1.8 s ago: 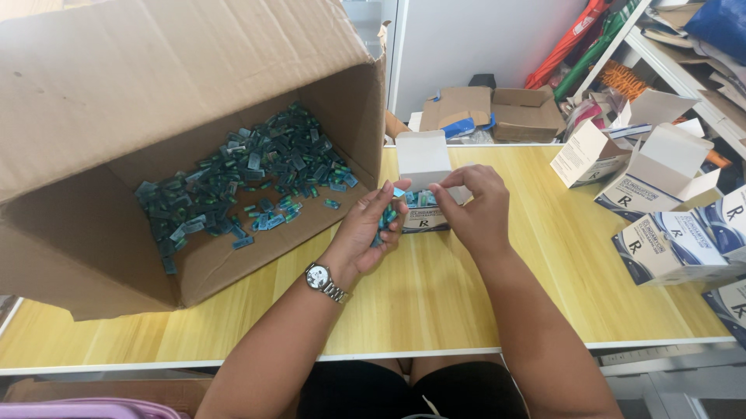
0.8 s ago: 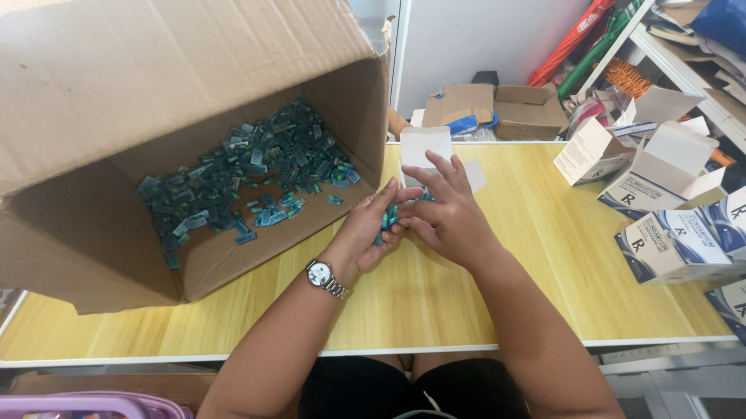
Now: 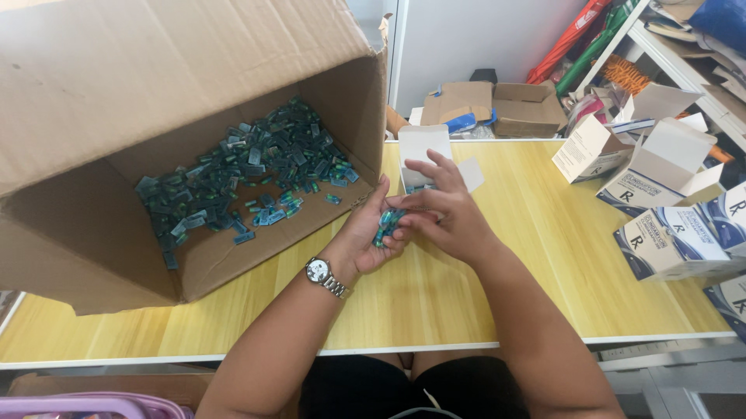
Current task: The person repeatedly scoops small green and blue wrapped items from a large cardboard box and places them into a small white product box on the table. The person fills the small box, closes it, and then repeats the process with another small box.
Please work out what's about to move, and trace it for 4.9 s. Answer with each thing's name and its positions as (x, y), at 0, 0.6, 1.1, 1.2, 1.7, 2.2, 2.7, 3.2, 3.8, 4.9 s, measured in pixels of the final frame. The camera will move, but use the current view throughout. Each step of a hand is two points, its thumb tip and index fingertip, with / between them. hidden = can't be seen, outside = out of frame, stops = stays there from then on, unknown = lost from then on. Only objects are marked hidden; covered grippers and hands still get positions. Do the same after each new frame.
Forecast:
handful of green and blue wrapped capsules: (387, 226) (390, 228) (388, 232) (388, 232) (393, 235) (394, 240) (387, 240) (390, 237) (393, 236) hidden
left hand: (384, 176)/(425, 200) (387, 176)/(423, 200) (387, 178)/(423, 207) (388, 180)/(421, 210) (388, 178)/(428, 211) (387, 178)/(428, 212) (378, 181)/(418, 208) (378, 180)/(415, 205) (376, 185)/(410, 207) (398, 187)/(398, 204)
right hand: (406, 224)/(399, 204) (411, 223)/(411, 207) (405, 235)/(408, 220) (402, 236)/(406, 224) (426, 191)/(437, 161) (426, 194)/(435, 182) (387, 257)/(395, 232) (410, 236)/(414, 198) (404, 236)/(400, 227) (438, 185)/(438, 179)

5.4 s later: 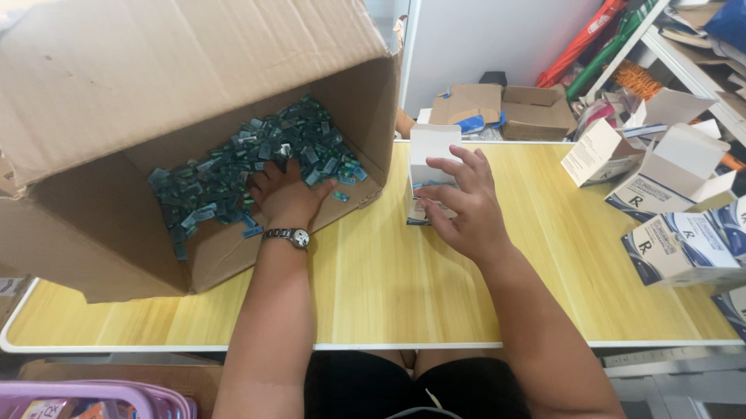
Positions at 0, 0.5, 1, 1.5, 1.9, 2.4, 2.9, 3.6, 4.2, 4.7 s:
handful of green and blue wrapped capsules: hidden (276, 153) (392, 226) (392, 231) (394, 231) (397, 233) (398, 235) (398, 233) (395, 242) (396, 243)
left hand: (332, 187)/(291, 163) (288, 147)/(282, 143) (399, 185)/(403, 191) (401, 187)/(407, 198) (403, 184)/(408, 196) (414, 190)/(427, 200) (414, 190)/(434, 199) (404, 181)/(440, 205) (390, 173)/(434, 212) (390, 175)/(425, 210)
right hand: (425, 204)/(420, 196) (426, 207)/(420, 200) (409, 219)/(413, 202) (403, 225)/(409, 206) (417, 210)/(422, 208) (432, 206)/(433, 185) (446, 180)/(464, 148) (434, 201)/(434, 186) (452, 174)/(446, 163) (425, 201)/(428, 195)

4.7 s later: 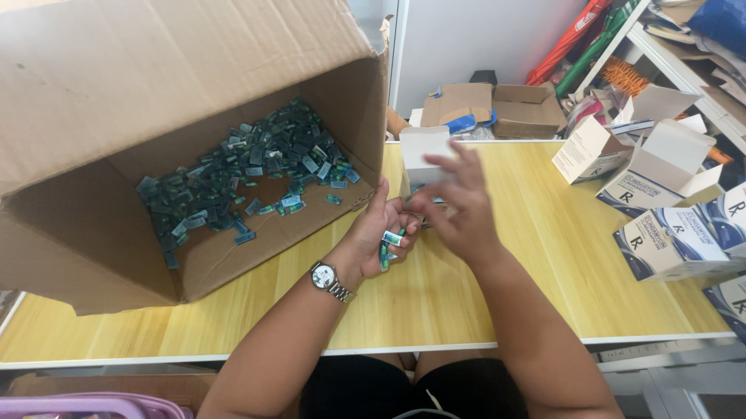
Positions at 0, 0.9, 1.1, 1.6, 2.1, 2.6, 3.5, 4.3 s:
handful of green and blue wrapped capsules: (389, 244) (384, 241) (383, 244) (382, 241) (383, 239) (384, 231) (389, 221) hidden
left hand: (381, 177)/(417, 211) (367, 172)/(401, 200) (366, 174)/(400, 203) (355, 176)/(397, 193) (352, 177)/(389, 195) (352, 177)/(387, 195) (360, 179)/(390, 197) (354, 164)/(414, 181)
right hand: (416, 202)/(420, 196) (399, 233)/(400, 218) (438, 182)/(444, 166) (380, 263)/(377, 229) (406, 228)/(412, 194) (426, 191)/(427, 179) (440, 179)/(449, 177) (398, 217)/(411, 205)

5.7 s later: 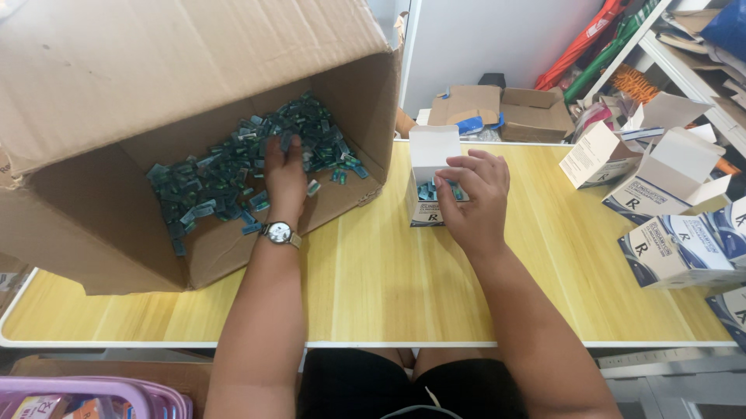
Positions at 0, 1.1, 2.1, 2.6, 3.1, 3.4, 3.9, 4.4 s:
handful of green and blue wrapped capsules: (284, 144) (398, 205) (403, 234) (393, 214) (397, 208) (396, 209) (394, 213) (397, 223)
left hand: (293, 140)/(285, 136) (401, 182)/(415, 191) (422, 212)/(430, 226) (400, 184)/(410, 195) (399, 180)/(410, 195) (398, 180)/(408, 195) (394, 177)/(414, 197) (395, 173)/(421, 208)
right hand: (440, 180)/(441, 176) (443, 180)/(452, 165) (425, 204)/(426, 198) (409, 223)/(413, 203) (434, 187)/(438, 187) (426, 195)/(438, 184) (446, 179)/(453, 175) (422, 207)/(412, 201)

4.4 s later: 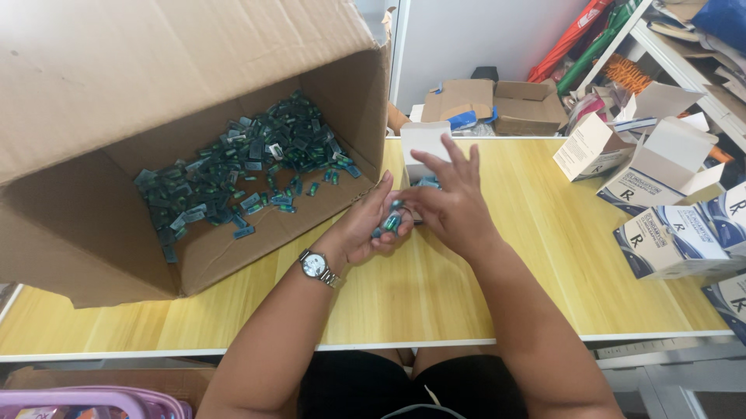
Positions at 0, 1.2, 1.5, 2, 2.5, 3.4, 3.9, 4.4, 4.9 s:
handful of green and blue wrapped capsules: hidden hidden hidden hidden hidden hidden (297, 151) (346, 193) (379, 210)
left hand: (386, 172)/(413, 206) (388, 173)/(409, 198) (387, 172)/(412, 201) (386, 171)/(411, 204) (381, 169)/(408, 197) (343, 181)/(325, 148) (307, 154)/(300, 144) (342, 154)/(348, 154) (382, 176)/(390, 179)
right hand: (414, 205)/(404, 200) (444, 170)/(439, 162) (398, 227)/(403, 218) (396, 238)/(394, 221) (407, 218)/(420, 179) (438, 172)/(444, 158) (437, 176)/(439, 167) (402, 213)/(404, 196) (408, 202)/(408, 198)

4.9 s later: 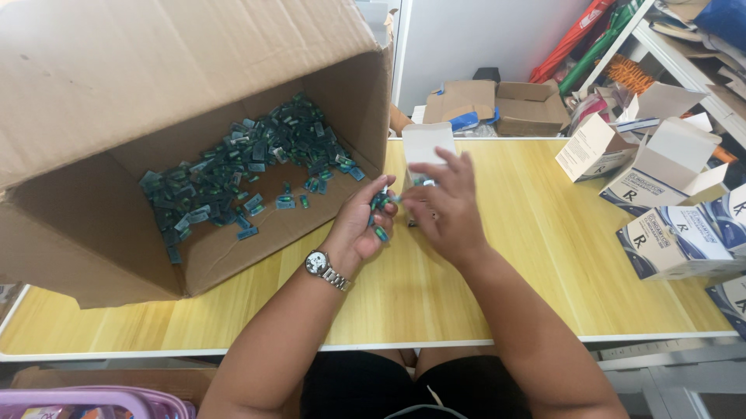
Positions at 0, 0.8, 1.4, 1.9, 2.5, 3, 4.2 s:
left hand: (383, 178)/(391, 181) (369, 174)/(381, 178) (367, 176)/(382, 179) (371, 179)/(387, 182) (376, 184)/(394, 187) (387, 182)/(406, 188) (393, 178)/(404, 198)
right hand: (409, 203)/(409, 200) (381, 240)/(371, 216) (428, 200)/(428, 190) (386, 232)/(384, 213) (411, 212)/(416, 181) (428, 186)/(443, 172) (427, 193)/(429, 185)

